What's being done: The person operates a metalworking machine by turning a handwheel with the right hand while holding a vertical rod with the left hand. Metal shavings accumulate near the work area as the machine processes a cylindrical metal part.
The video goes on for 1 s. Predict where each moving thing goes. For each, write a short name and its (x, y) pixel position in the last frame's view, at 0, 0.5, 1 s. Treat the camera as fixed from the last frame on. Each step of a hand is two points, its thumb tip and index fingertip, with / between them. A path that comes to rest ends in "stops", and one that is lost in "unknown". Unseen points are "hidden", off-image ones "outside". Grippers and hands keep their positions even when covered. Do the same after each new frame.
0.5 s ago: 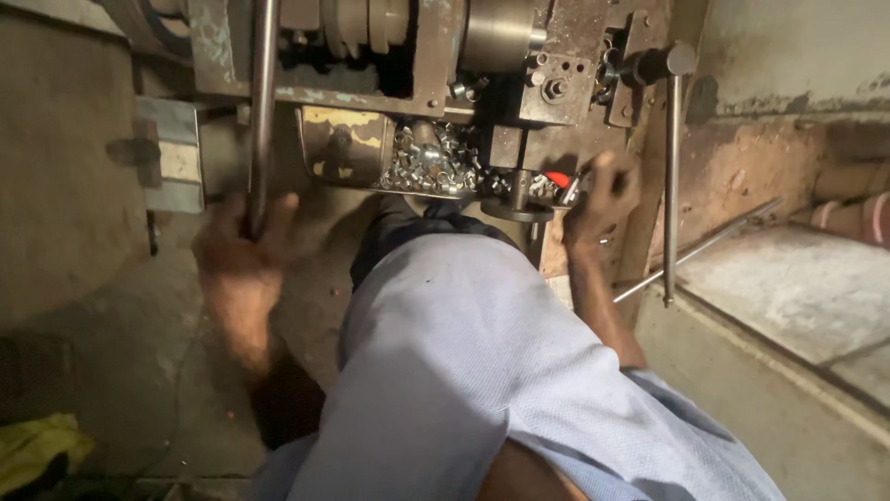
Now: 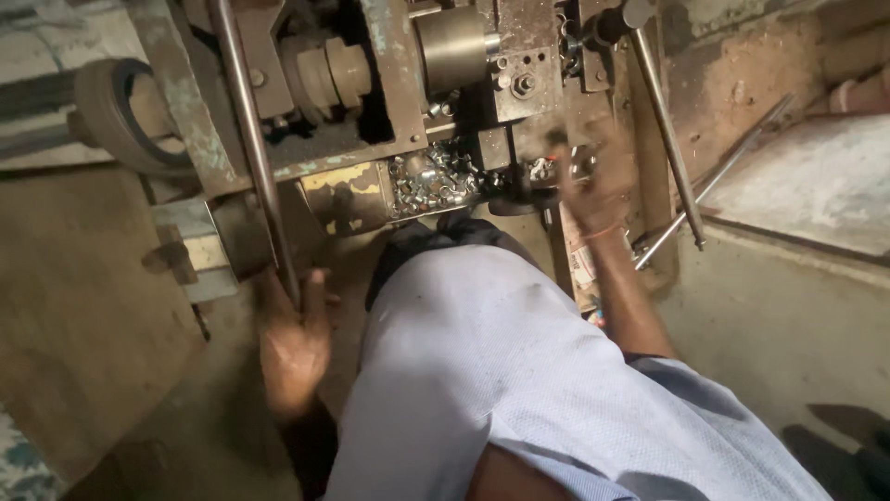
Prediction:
long steel lever rod: (256, 150) (227, 119) (227, 126)
steel feed lever with round hub: (667, 128) (651, 131) (648, 139)
left hand: (317, 279)/(299, 272) (286, 276)/(270, 241) (295, 265)/(265, 254)
right hand: (567, 143)/(585, 127) (624, 134)/(624, 148) (620, 141)/(616, 152)

